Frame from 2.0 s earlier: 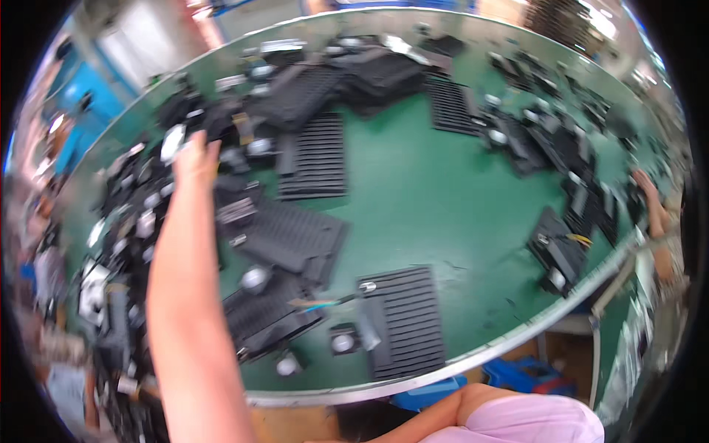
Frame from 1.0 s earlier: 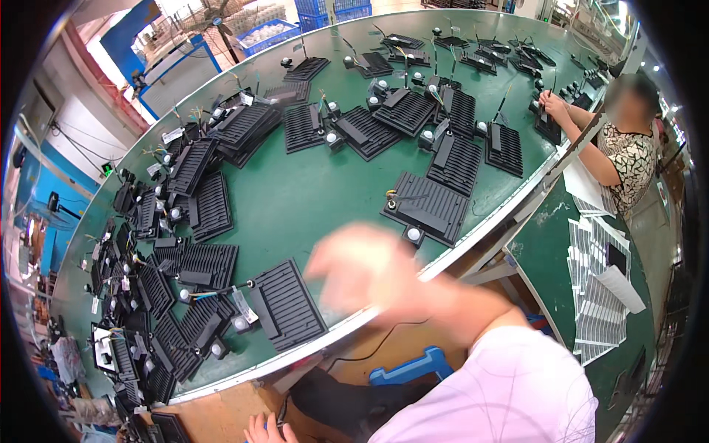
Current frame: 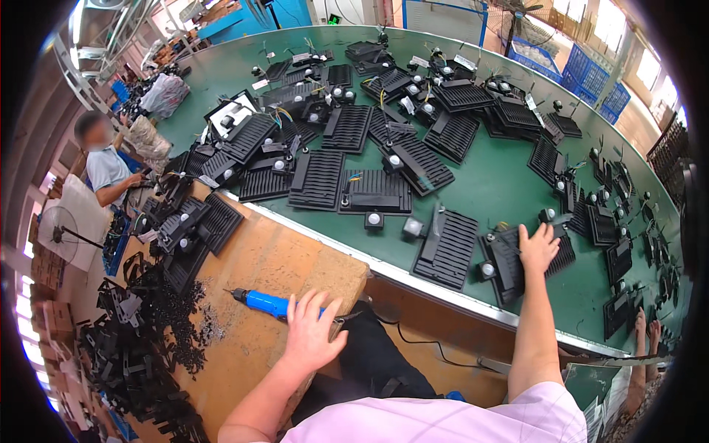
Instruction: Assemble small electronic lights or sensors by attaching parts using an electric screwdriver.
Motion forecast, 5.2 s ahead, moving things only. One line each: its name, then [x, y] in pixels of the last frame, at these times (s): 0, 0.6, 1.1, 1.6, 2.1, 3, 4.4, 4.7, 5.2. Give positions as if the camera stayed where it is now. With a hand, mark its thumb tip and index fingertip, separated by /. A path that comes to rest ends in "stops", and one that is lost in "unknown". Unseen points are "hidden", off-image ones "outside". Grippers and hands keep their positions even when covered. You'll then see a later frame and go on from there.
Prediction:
black ribbed sensor floodlight: [446, 248] [437, 238] [418, 233] [392, 226] [359, 208] [360, 217] [295, 183] [274, 165] [258, 152]
black ribbed sensor floodlight: [507, 264] [497, 258] [481, 253] [442, 248] [398, 239] stops
black ribbed sensor floodlight: [554, 249] [536, 230] [516, 211] [461, 190] [431, 182] [427, 182] [345, 157] [347, 151] [318, 144]
black ribbed sensor floodlight: [419, 164] [419, 164] [419, 164] [419, 164] [385, 134] [385, 133] [366, 115] [371, 111] [368, 122]
black ribbed sensor floodlight: [377, 192] [377, 192] [377, 192] [346, 164] [319, 152] [327, 155] [327, 155] [307, 124] [290, 117]
black ribbed sensor floodlight: [317, 179] [317, 179] [317, 179] [290, 167] [263, 147] [274, 137] [260, 101] stops
left hand: [342, 332]/[339, 305] [443, 256]/[440, 223] [405, 225]/[416, 209] [381, 215]/[395, 201] [342, 198]/[357, 185] [281, 187]/[252, 157] [317, 215]/[301, 183] [286, 192]/[274, 168] [268, 171]/[256, 154]
right hand: [523, 229]/[548, 226] [524, 244]/[540, 228] [497, 228]/[515, 209] [449, 220]/[459, 192] [421, 214]/[432, 186] [420, 212]/[429, 184] [345, 190]/[346, 158] [341, 183]/[345, 153] [307, 172]/[316, 145]

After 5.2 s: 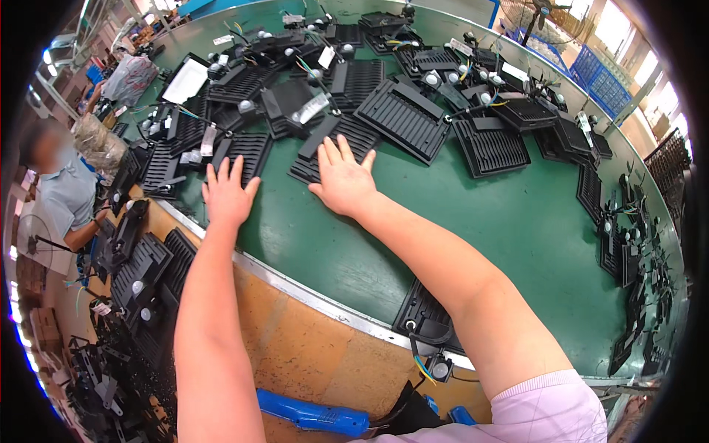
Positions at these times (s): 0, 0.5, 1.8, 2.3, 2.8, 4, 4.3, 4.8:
black ribbed sensor floodlight: [241, 158] [226, 147] [368, 216] stops
black ribbed sensor floodlight: [332, 150] [320, 131] stops
black ribbed sensor floodlight: [290, 107] [274, 97] hidden hidden hidden hidden hidden hidden
black ribbed sensor floodlight: hidden hidden [630, 356] [617, 339] [521, 297] [521, 297] [526, 299] [382, 227]
stacked pair of black sensor floodlights: hidden hidden [638, 269] [638, 269] [638, 269] [602, 273] [592, 291] [538, 299]
left hand: [256, 182]/[238, 157] [239, 172]/[220, 151] [206, 325]/[187, 290] [440, 330]/[453, 297] [491, 325]/[500, 295] [507, 311]/[519, 279] [511, 323]/[523, 300] [333, 247]/[340, 214]
right hand: [314, 189]/[326, 148] [342, 220]/[334, 168] [627, 307]/[637, 304] [595, 336]/[606, 329] [634, 271]/[642, 260] [585, 268]/[596, 252] [572, 286]/[585, 269] [497, 304]/[519, 279]

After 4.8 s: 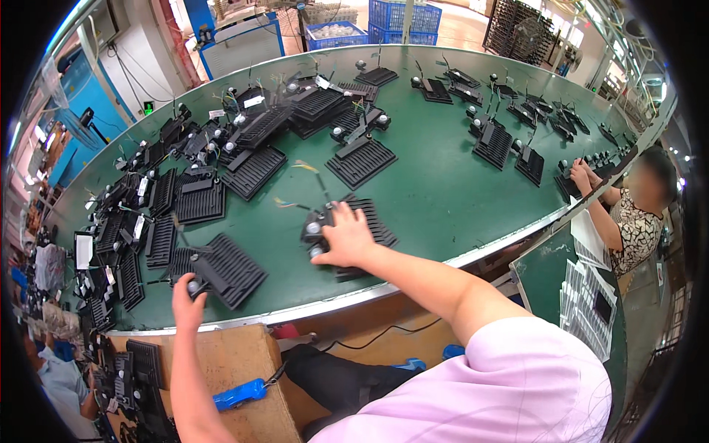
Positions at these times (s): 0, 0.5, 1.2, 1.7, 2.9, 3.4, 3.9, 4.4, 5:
black ribbed sensor floodlight: [229, 269] [170, 276] [181, 257] [181, 257] [181, 257] [181, 257] hidden hidden hidden
stacked pair of black sensor floodlights: [357, 235] [267, 264] [265, 250] [236, 261] [247, 266] stops
pair of black ribbed sensor floodlights: [358, 144] [358, 144] [361, 163] [311, 233] stops
bunch of black sensor floodlights with white tag: hidden hidden hidden [452, 157] [437, 148] [362, 147] [215, 249] [187, 237] [191, 261]
left hand: [202, 298]/[192, 278] [158, 305]/[145, 289] [301, 279]/[299, 256] [262, 286]/[252, 255] [394, 299]/[399, 274] [398, 295]/[398, 267] [301, 395]/[285, 379] [275, 437]/[256, 430] [275, 438]/[258, 429]
right hand: [318, 262]/[331, 234] [286, 200]/[287, 184] [353, 141]/[360, 140] [318, 221]/[310, 204] [424, 109]/[430, 109] [337, 96]/[341, 114] [173, 224]/[177, 223] [162, 289]/[147, 265] [503, 165]/[510, 163]

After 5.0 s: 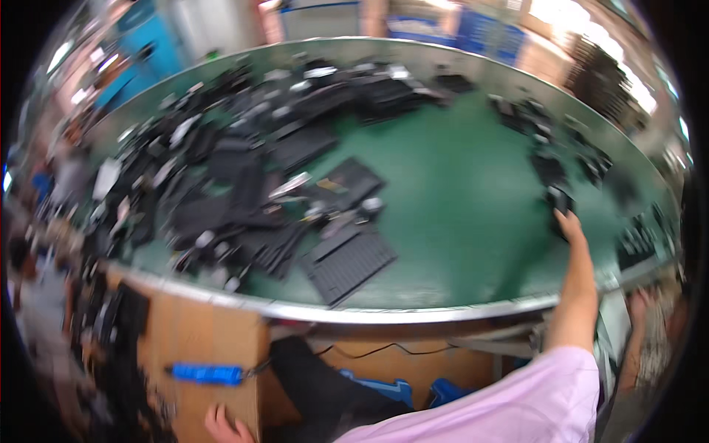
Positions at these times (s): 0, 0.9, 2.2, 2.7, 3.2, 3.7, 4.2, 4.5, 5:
blue electric screwdriver: [206, 373] [206, 373] [206, 373] [206, 373] [194, 351] [203, 350] [217, 376] [218, 373] [214, 384]
black ribbed sensor floodlight: [561, 210] [498, 229] outside outside outside stops
left hand: [238, 419]/[224, 406] [236, 423]/[221, 409] [205, 438]/[200, 431] [186, 428]/[178, 428] outside unknown
right hand: [558, 213]/[565, 213] [504, 191]/[508, 184] [246, 431]/[246, 431] [225, 360]/[198, 342] [226, 344]/[207, 324] [231, 344]/[216, 323] [240, 373]/[234, 354] [237, 371]/[232, 351] [227, 377]/[228, 363]

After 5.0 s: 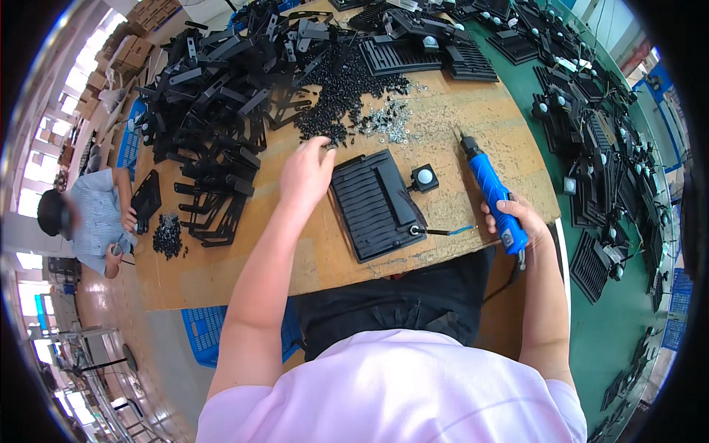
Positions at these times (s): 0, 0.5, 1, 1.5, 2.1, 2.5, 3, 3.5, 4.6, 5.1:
blue electric screwdriver: [492, 192] [495, 185] [544, 273] [471, 312] [474, 327] [483, 326] [477, 319] [458, 308] [450, 305] [450, 306]
black ribbed sensor floodlight: [377, 205] [377, 205] [377, 205] [377, 205] [377, 205] [377, 205] [381, 190] [384, 189] [386, 195] [386, 195]
black U-shaped metal bracket: [336, 210] [336, 210] hidden hidden hidden hidden [338, 196] [339, 192] [329, 196] [329, 196]
small screw: hidden [356, 131] [343, 153] [413, 203] [415, 220] [428, 219] [429, 238] [406, 230] hidden hidden
left hand: [335, 155]/[324, 142] [353, 142]/[349, 138] [343, 156]/[350, 156] [399, 198]/[415, 197] [404, 215]/[418, 212] [424, 216]/[433, 211] [397, 242]/[401, 234] [394, 238]/[396, 232] [372, 136]/[371, 127] [374, 128]/[370, 125]
right hand: [501, 203]/[488, 192] [509, 195]/[485, 186] [546, 321]/[533, 263] [469, 357]/[459, 295] [493, 357]/[451, 312] [499, 358]/[460, 315] [479, 345]/[462, 309] [452, 331]/[443, 300] [447, 328]/[436, 295] [446, 328]/[436, 297]

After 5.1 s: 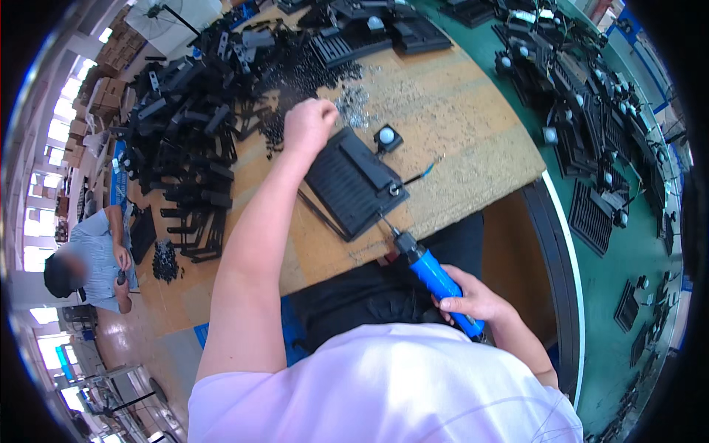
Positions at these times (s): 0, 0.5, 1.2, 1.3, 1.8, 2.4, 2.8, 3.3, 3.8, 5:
blue electric screwdriver: [438, 282] [436, 282] [431, 286] [431, 286] [435, 285] [434, 283] [435, 283] [435, 282] [433, 279] [502, 277]
black ribbed sensor floodlight: [353, 183] [353, 183] [353, 183] [353, 183] [356, 179] [354, 177] [356, 179] [356, 184] [353, 189] [353, 211]
black U-shaped metal bracket: [316, 210] [316, 210] [316, 210] [316, 210] [310, 188] [309, 186] [306, 177] [306, 179] [303, 184] [317, 188]
left hand: [336, 118]/[332, 115] [365, 206]/[366, 202] [361, 215]/[363, 211] [362, 220]/[365, 213] [380, 220]/[383, 213] [368, 224]/[369, 218] [357, 193]/[355, 179] [365, 139]/[357, 126] [366, 142]/[358, 130] [343, 255]/[338, 232]
right hand: [440, 307]/[429, 276] [438, 308]/[428, 275] [433, 314]/[423, 277] [433, 314]/[423, 278] [439, 310]/[426, 280] [440, 308]/[425, 278] [442, 307]/[425, 280] [439, 303]/[425, 280] [447, 295]/[424, 287] [502, 306]/[494, 270]

